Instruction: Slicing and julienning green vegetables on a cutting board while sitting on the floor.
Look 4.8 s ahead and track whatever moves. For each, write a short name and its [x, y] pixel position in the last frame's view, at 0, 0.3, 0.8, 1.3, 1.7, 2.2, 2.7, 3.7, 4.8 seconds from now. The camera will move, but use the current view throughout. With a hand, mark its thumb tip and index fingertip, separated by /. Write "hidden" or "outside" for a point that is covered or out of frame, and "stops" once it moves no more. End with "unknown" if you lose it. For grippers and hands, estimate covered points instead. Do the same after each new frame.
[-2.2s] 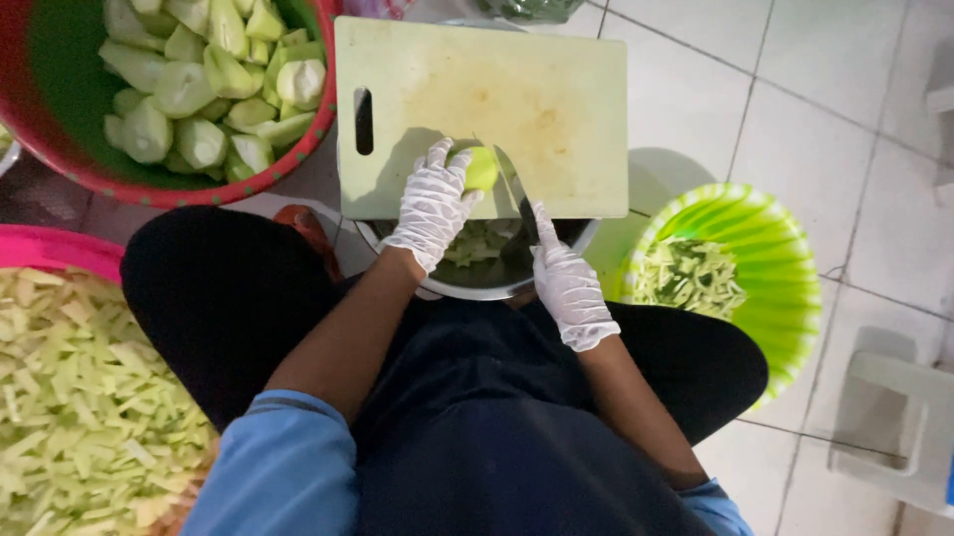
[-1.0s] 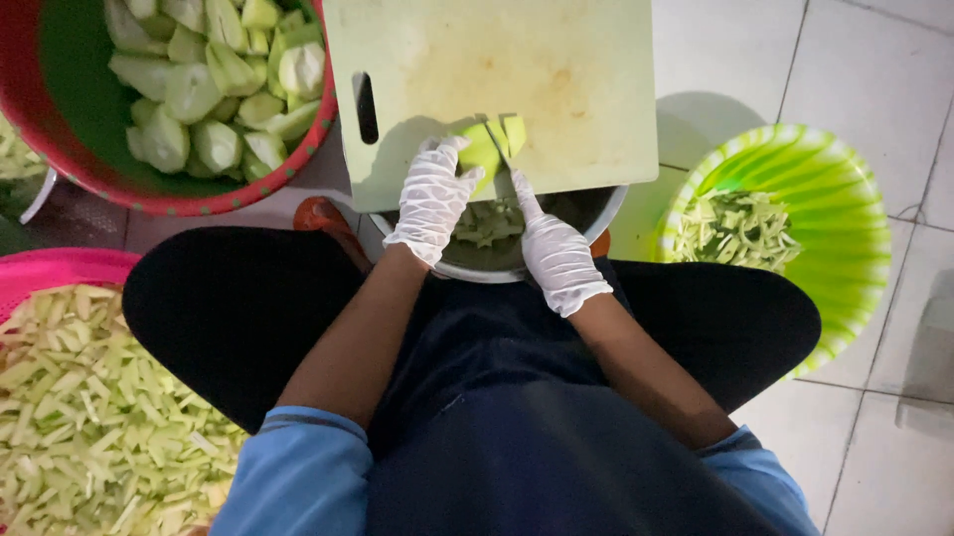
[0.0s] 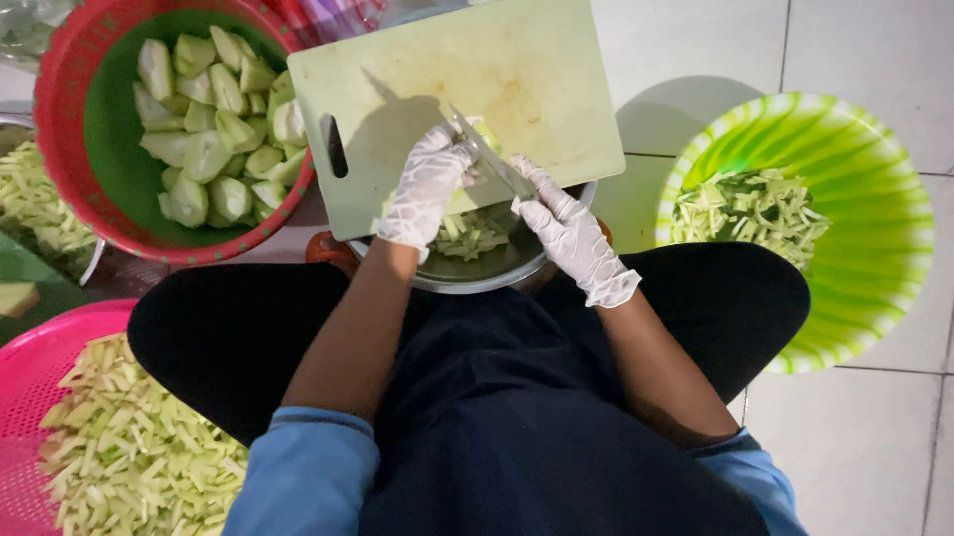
kitchen knife with pale handle: [514, 183] [506, 191] [506, 192] [552, 184] [568, 182] [544, 178] [521, 190] [545, 187] [514, 198]
peeled green chayote chunk: [443, 161] [436, 162] [436, 162] [436, 162] [436, 162] [436, 162] [436, 162] [455, 156] [464, 165]
pale green chayote slice: [477, 134] [493, 161] [504, 218] hidden hidden hidden hidden hidden hidden
pale green chayote slice: hidden [479, 142] [479, 142] [479, 142] [487, 141] [496, 140] [501, 170] hidden hidden
left hand: [475, 137]/[466, 123] [467, 173]/[473, 163] [494, 209]/[504, 206] [460, 180]/[453, 168] [480, 140]/[471, 119] [498, 154]/[489, 138] [483, 190]/[480, 178] [456, 186]/[443, 116] [463, 195]/[440, 149]
right hand: [519, 211]/[515, 166] [514, 217]/[514, 167] [525, 225]/[522, 186] [559, 197]/[540, 187] [576, 184]/[566, 163] [549, 188]/[548, 161] [518, 201]/[519, 158] [536, 187]/[529, 178] [525, 225]/[515, 181]

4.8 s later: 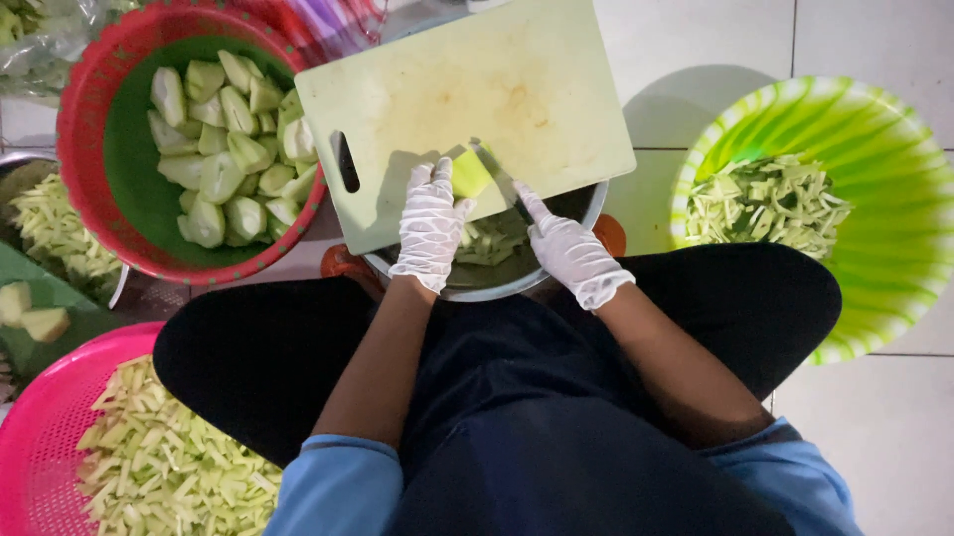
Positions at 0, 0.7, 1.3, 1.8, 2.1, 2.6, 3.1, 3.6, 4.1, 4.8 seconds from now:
kitchen knife with pale handle: [522, 205] [513, 204] [509, 207] [517, 203] [500, 210] [503, 212] [512, 214] [498, 209] [493, 216] [507, 240]
peeled green chayote chunk: [470, 174] [467, 174] [463, 179] [463, 179] [464, 181] [464, 185] [464, 184] [461, 185] [454, 185] [443, 188]
left hand: [471, 204]/[445, 159] [472, 201]/[450, 160] [473, 202]/[449, 162] [467, 202]/[451, 165] [470, 199]/[454, 165] [476, 203]/[461, 176] [472, 203]/[461, 180] [474, 205]/[462, 185] [471, 205]/[460, 192] [453, 193]/[423, 174]
right hand: [534, 232]/[522, 188] [532, 236]/[516, 190] [530, 240]/[514, 195] [529, 234]/[520, 193] [526, 246]/[504, 197] [525, 247]/[508, 203] [526, 241]/[514, 202] [522, 244]/[506, 198] [524, 250]/[497, 205] [509, 250]/[497, 204]

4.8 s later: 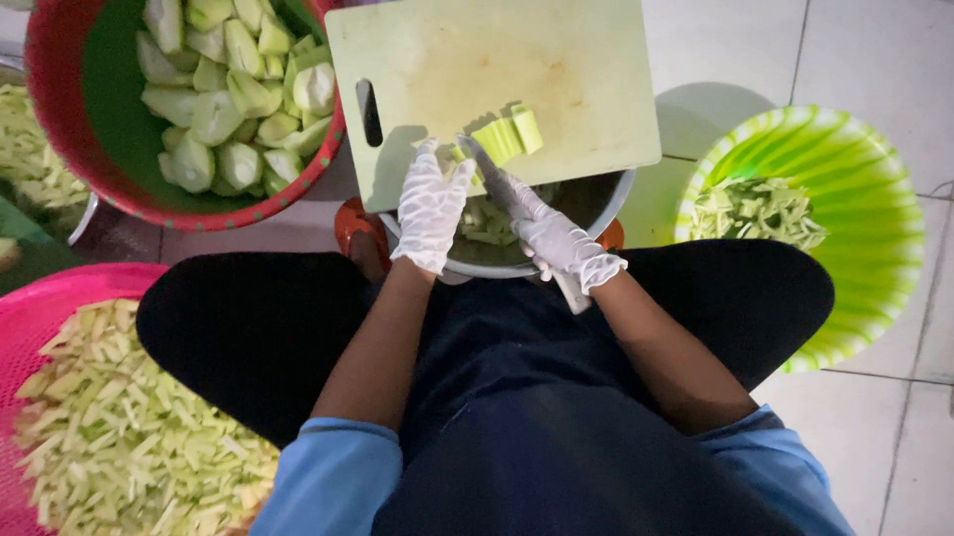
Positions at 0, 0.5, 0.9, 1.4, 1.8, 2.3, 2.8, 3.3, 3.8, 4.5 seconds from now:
kitchen knife with pale handle: [517, 216] [574, 183] [577, 168] [530, 183] [512, 184] [519, 195] [514, 195] [551, 198] [529, 183] [525, 189]
peeled green chayote chunk: [459, 155] [484, 196] [462, 136] [464, 136] [465, 148] [482, 168] [499, 202] hidden hidden hidden
pale green chayote slice: [484, 147] [484, 147] [484, 147] [484, 147] [484, 147] [484, 147] [484, 147] [480, 139] [471, 165] [497, 156]
left hand: [469, 160]/[438, 138] [506, 162]/[463, 138] [493, 158]/[469, 123] [468, 136]/[463, 110] [450, 142]/[439, 132] [481, 155]/[480, 142] [495, 189]/[496, 178] [499, 144]/[476, 120] [468, 153]/[473, 126] [492, 131]/[502, 116]
right hand: [519, 226]/[511, 179] [572, 199]/[566, 150] [572, 185]/[569, 147] [519, 203]/[523, 167] [501, 195]/[496, 153] [514, 207]/[507, 160] [518, 216]/[514, 170] [559, 201]/[546, 182] [535, 195]/[525, 166] [529, 205]/[525, 156]

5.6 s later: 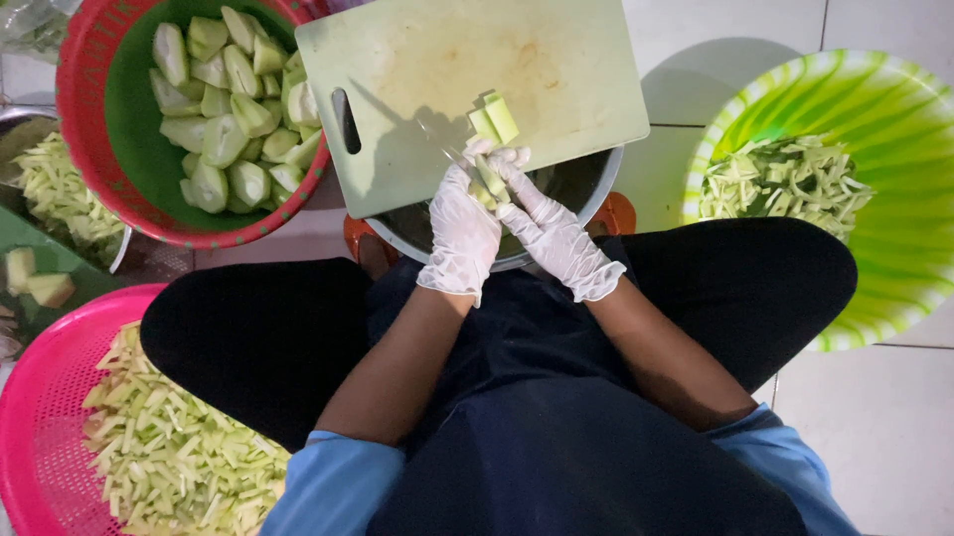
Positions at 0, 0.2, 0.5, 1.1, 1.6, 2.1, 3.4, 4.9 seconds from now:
kitchen knife with pale handle: [489, 191] [493, 195] [526, 207] [512, 198] [498, 196] [506, 202] [512, 183] [497, 215]
pale green chayote slice: [482, 147] [482, 147] [482, 147] [470, 170] [488, 163] [502, 204] [497, 160] [503, 214]
left hand: [471, 155]/[486, 142] [476, 178]/[494, 162] [465, 164]/[444, 130] [453, 148]/[456, 132] [487, 184]/[479, 146] [483, 189]/[491, 187] [449, 120]/[455, 95] [494, 245]/[485, 224]
right hand: [499, 213]/[499, 160] [505, 215]/[501, 167] [530, 212]/[525, 171] [508, 209]/[505, 164] [505, 213]/[497, 165] [508, 213]/[501, 166] [523, 194]/[508, 159] [507, 227]/[496, 191]

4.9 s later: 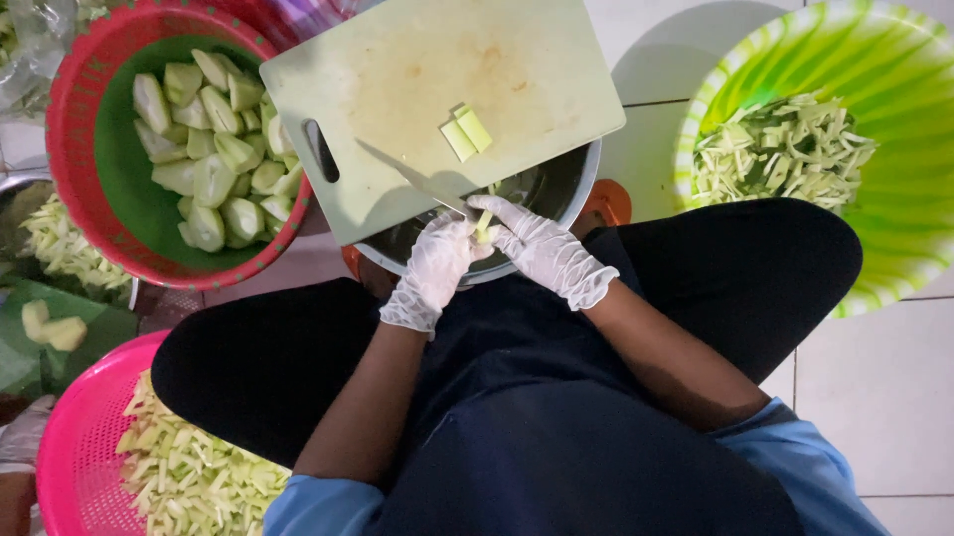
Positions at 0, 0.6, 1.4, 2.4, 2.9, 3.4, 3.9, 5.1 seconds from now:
kitchen knife with pale handle: [480, 222] [529, 184] [503, 208] [505, 215] [510, 196] [511, 195] [501, 185] [528, 185]
pale green chayote slice: [458, 141] [458, 141] [458, 141] [458, 141] [462, 138] [468, 165] [476, 158] hidden
pale green chayote slice: [474, 128] [474, 128] [474, 128] [474, 128] [474, 128] [474, 128] [474, 128] [485, 160]
left hand: [488, 250]/[476, 230] [494, 136]/[474, 105] [452, 149]/[456, 127] [445, 158]/[435, 156] [479, 117]/[469, 111] [459, 151]/[455, 138] [459, 153]/[475, 131] [472, 141]/[473, 128]
right hand: [491, 233]/[475, 198] [536, 193]/[527, 171] [493, 211]/[475, 160] [508, 220]/[491, 181] [508, 202]/[499, 165] [509, 195]/[495, 155] [506, 196]/[488, 151] [529, 196]/[523, 153]

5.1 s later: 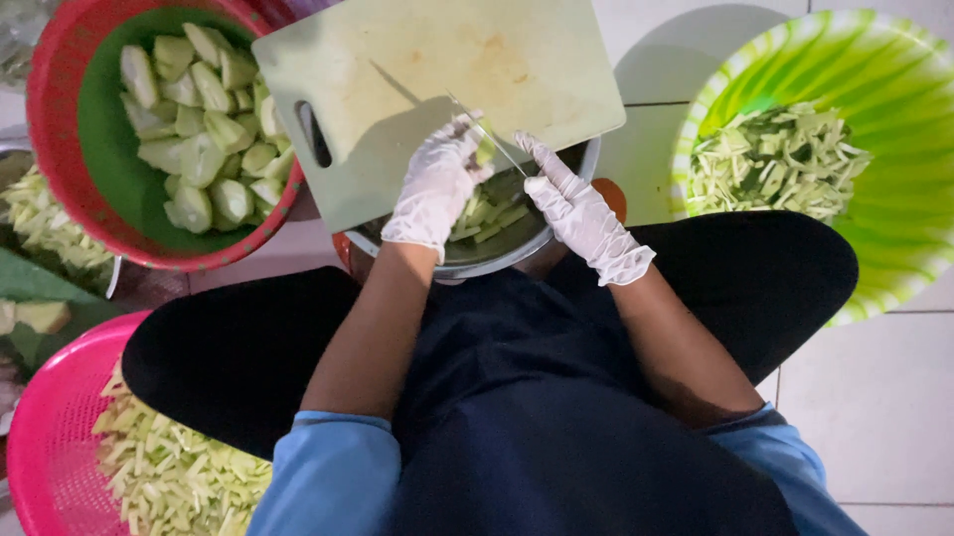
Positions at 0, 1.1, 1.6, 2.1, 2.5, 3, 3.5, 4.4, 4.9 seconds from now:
kitchen knife with pale handle: [526, 177] [505, 190] [512, 149] [507, 162] [544, 162] [540, 167] [507, 162] [478, 139] [502, 147]
peeled green chayote half: [201, 159] [201, 159] [201, 159] [225, 153] [179, 132] [391, 172] [438, 131] [434, 109] [431, 127]
left hand: [471, 129]/[472, 117] [427, 181]/[421, 175] [228, 180]/[213, 179] [263, 185]/[243, 179] [212, 160]/[211, 162] [388, 134]/[379, 118] [453, 152]/[431, 118] [443, 145]/[418, 106] [451, 158]/[426, 103]
right hand: [528, 187]/[523, 144] [517, 192]/[505, 171] [516, 148]/[513, 139] [505, 161]/[500, 135] [548, 167]/[549, 137] [542, 159]/[532, 154] [519, 197]/[509, 146] [497, 190]/[473, 128] [517, 179]/[503, 133]

